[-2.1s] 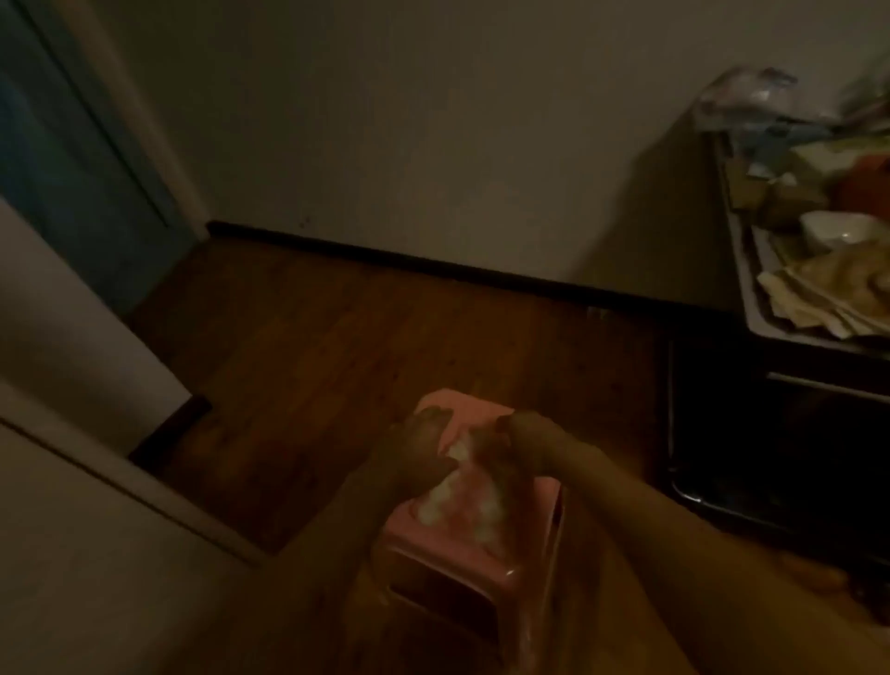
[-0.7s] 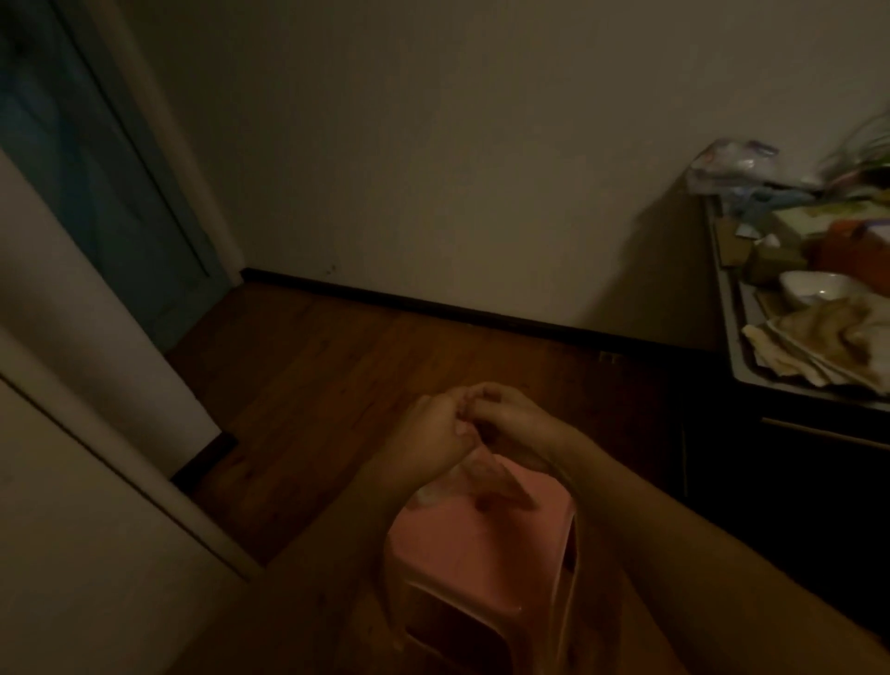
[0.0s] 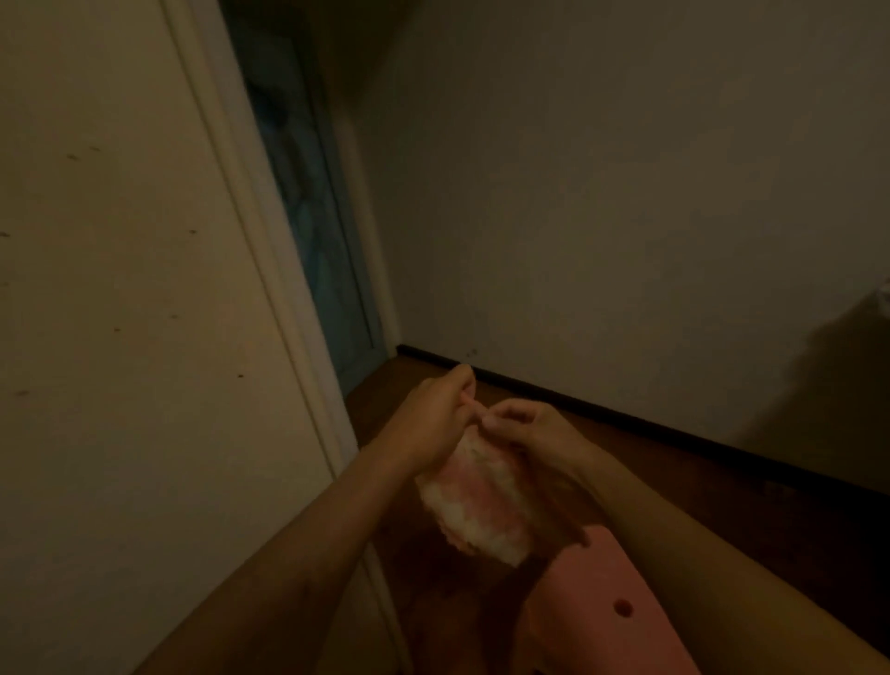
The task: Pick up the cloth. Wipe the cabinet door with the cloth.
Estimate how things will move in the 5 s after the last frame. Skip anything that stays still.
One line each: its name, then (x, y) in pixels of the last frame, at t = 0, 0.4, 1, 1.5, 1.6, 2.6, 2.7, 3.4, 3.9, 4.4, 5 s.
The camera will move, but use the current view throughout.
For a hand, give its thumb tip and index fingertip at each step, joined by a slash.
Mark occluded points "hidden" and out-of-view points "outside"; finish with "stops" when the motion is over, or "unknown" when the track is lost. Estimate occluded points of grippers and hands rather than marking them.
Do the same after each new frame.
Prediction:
pink and white checkered cloth: (494, 494) (338, 480) outside outside outside outside outside outside outside hidden outside
left hand: (478, 404)/(470, 405) (310, 356)/(284, 352) outside unknown
right hand: (481, 424)/(475, 425) (340, 425)/(336, 425) outside outside outside outside outside outside outside unknown

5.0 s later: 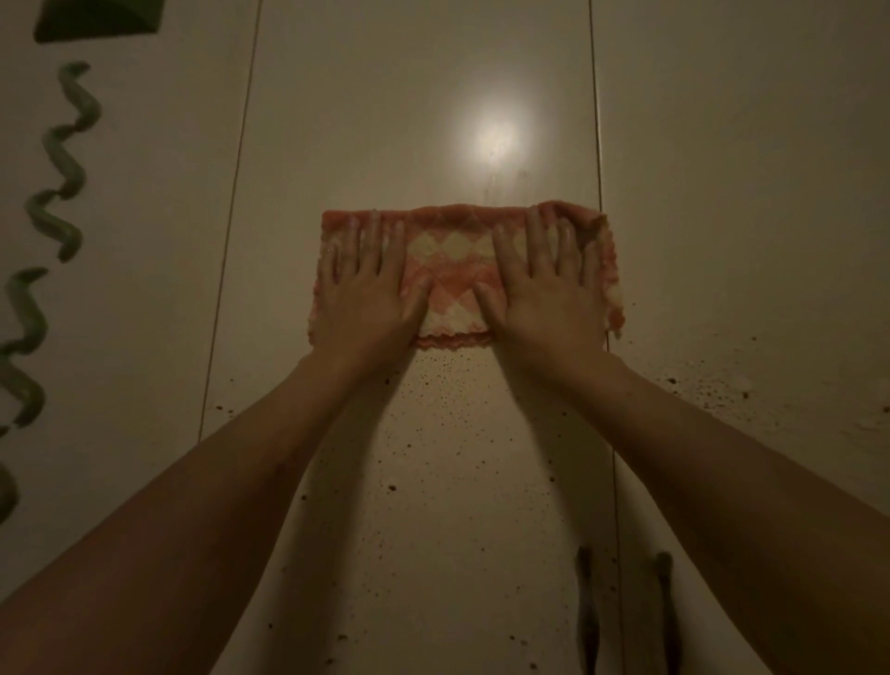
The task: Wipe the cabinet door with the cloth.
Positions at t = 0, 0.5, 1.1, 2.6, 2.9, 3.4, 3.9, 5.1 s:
pink and white checkered cloth: (462, 276) (445, 357) (428, 348) (350, 502) (357, 521) (397, 342) (407, 410) (473, 367)
left hand: (424, 275)/(392, 218) (404, 352)/(368, 288) (387, 340)/(353, 281) (300, 501)/(272, 443) (308, 515)/(284, 457) (356, 337)/(324, 290) (367, 416)/(335, 360) (451, 370)/(411, 321)
right hand: (481, 278)/(506, 219) (465, 359)/(495, 295) (445, 351)/(475, 288) (368, 503)/(385, 434) (376, 528)/(387, 457) (411, 343)/(426, 288) (427, 410)/(446, 349) (487, 367)/(494, 309)

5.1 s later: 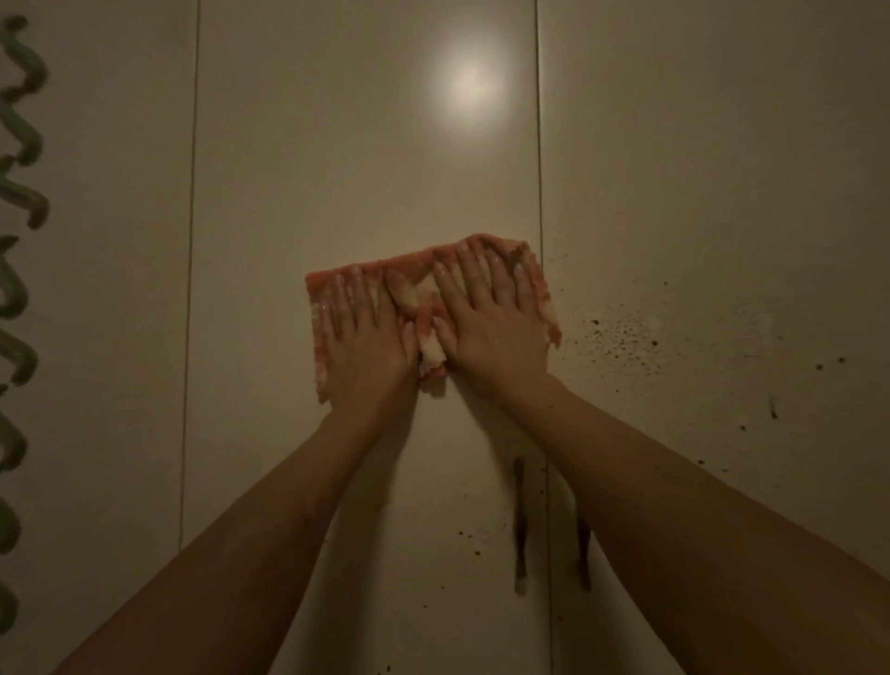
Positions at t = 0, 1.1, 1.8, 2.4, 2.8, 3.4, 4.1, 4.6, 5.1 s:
pink and white checkered cloth: (428, 316) (722, 262) (787, 240) (812, 346) (816, 431) (807, 280) (815, 369) (825, 504) (824, 595)
left hand: (408, 319)/(371, 276) (697, 255)/(661, 202) (763, 232)/(729, 178) (778, 337)/(751, 280) (779, 419)/(744, 362) (784, 269)/(751, 215) (785, 365)/(755, 309) (788, 495)/(760, 436) (789, 588)/(763, 521)
right hand: (440, 315)/(446, 263) (751, 256)/(772, 200) (820, 238)/(842, 178) (851, 344)/(876, 286) (855, 433)/(879, 376) (844, 268)/(870, 215) (847, 372)/(884, 316) (868, 512)/(877, 456) (867, 599)/(870, 541)

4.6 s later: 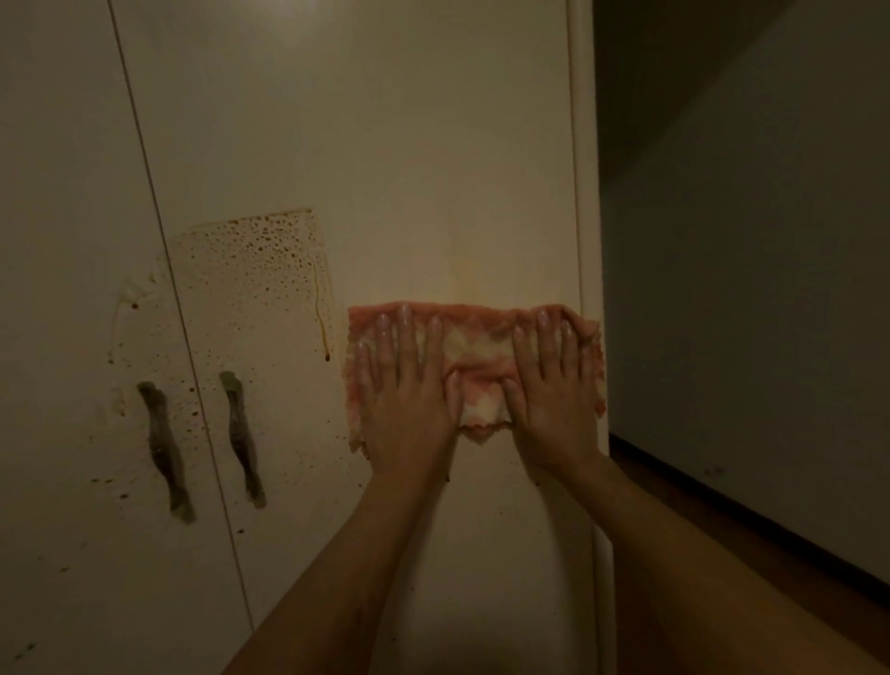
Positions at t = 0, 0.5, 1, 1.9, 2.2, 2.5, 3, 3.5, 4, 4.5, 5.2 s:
pink and white checkered cloth: (478, 372) (481, 446) (479, 344) (484, 421) (488, 490) (494, 544) (487, 581) (402, 593) (288, 616) (157, 649) outside
left hand: (449, 370)/(425, 319) (454, 448)/(435, 397) (459, 342)/(439, 289) (460, 420)/(441, 371) (467, 495)/(450, 444) (466, 557)/(451, 505) (453, 605)/(437, 551) (357, 623)/(341, 561) (234, 652)/(214, 588) outside/(73, 621) outside
right hand: (509, 372)/(524, 324) (511, 441)/(524, 395) (506, 328)/(523, 279) (516, 423)/(535, 373) (517, 484)/(535, 432) (522, 528)/(540, 474) (517, 562)/(535, 517) (436, 591)/(453, 538) (326, 613)/(343, 547) (204, 643)/(217, 573) outside/(17, 630)

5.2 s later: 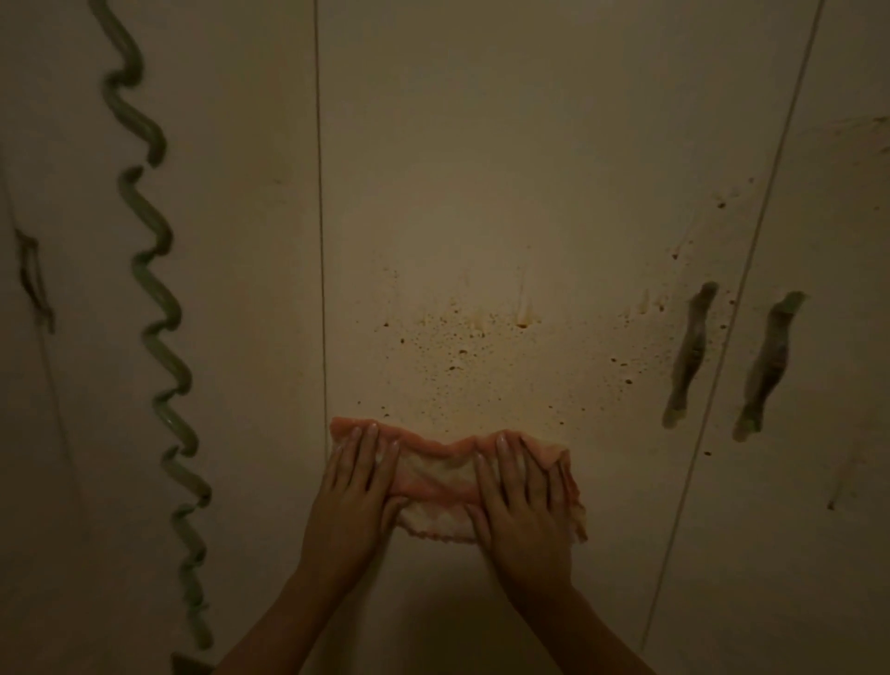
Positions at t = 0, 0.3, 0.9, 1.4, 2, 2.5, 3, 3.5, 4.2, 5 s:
pink and white checkered cloth: (446, 486) (442, 431) (478, 230) (461, 304) (443, 463) (465, 500) (564, 514) (702, 545) (873, 574) outside
left hand: (404, 490)/(388, 436) (401, 434)/(382, 378) (427, 240)/(408, 179) (409, 319)/(393, 261) (397, 468)/(386, 413) (421, 505)/(404, 458) (512, 522)/(496, 467) (654, 555)/(626, 492) (822, 580)/(796, 509) outside
right hand: (475, 500)/(486, 448) (471, 440)/(486, 388) (511, 236)/(537, 171) (492, 313)/(512, 254) (470, 481)/(478, 427) (496, 515)/(497, 470) (606, 527)/(609, 480) (760, 562)/(764, 512) outside outside

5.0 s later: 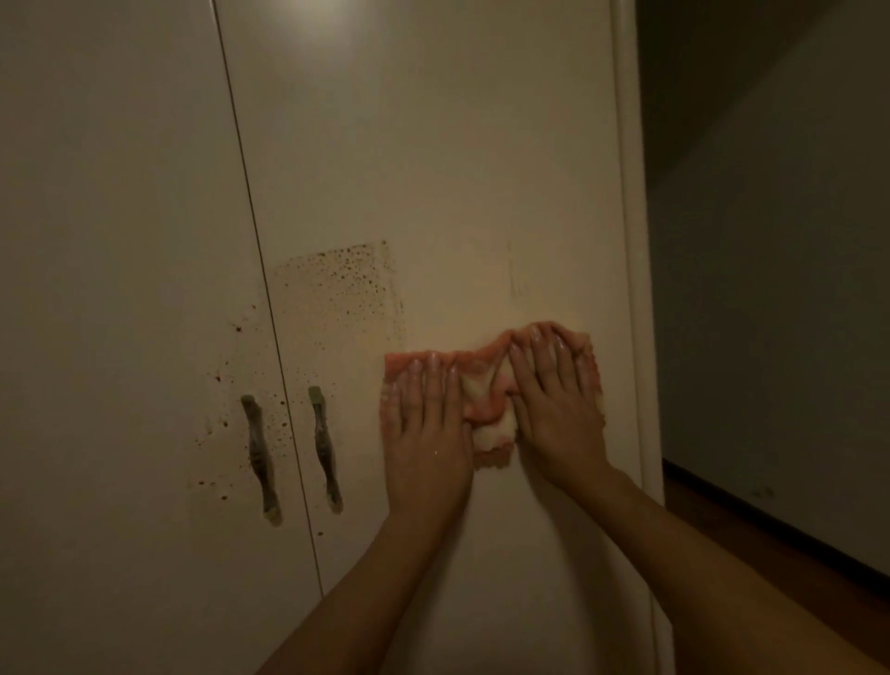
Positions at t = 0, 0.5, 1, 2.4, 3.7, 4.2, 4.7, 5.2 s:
pink and white checkered cloth: (489, 397) (461, 222) (447, 301) (437, 319) (121, 318) (48, 368) (115, 577) (128, 571)
left hand: (462, 420)/(441, 367) (438, 238)/(415, 179) (423, 316)/(403, 258) (421, 341)/(401, 271) (46, 358)/(41, 295) outside (40, 623)/(39, 545) (61, 607)/(54, 537)
right hand: (514, 390)/(516, 345) (478, 225)/(484, 173) (466, 301)/(469, 251) (446, 342)/(455, 267) (154, 330)/(156, 266) (90, 378)/(81, 311) (164, 583)/(146, 519) (179, 578)/(161, 515)

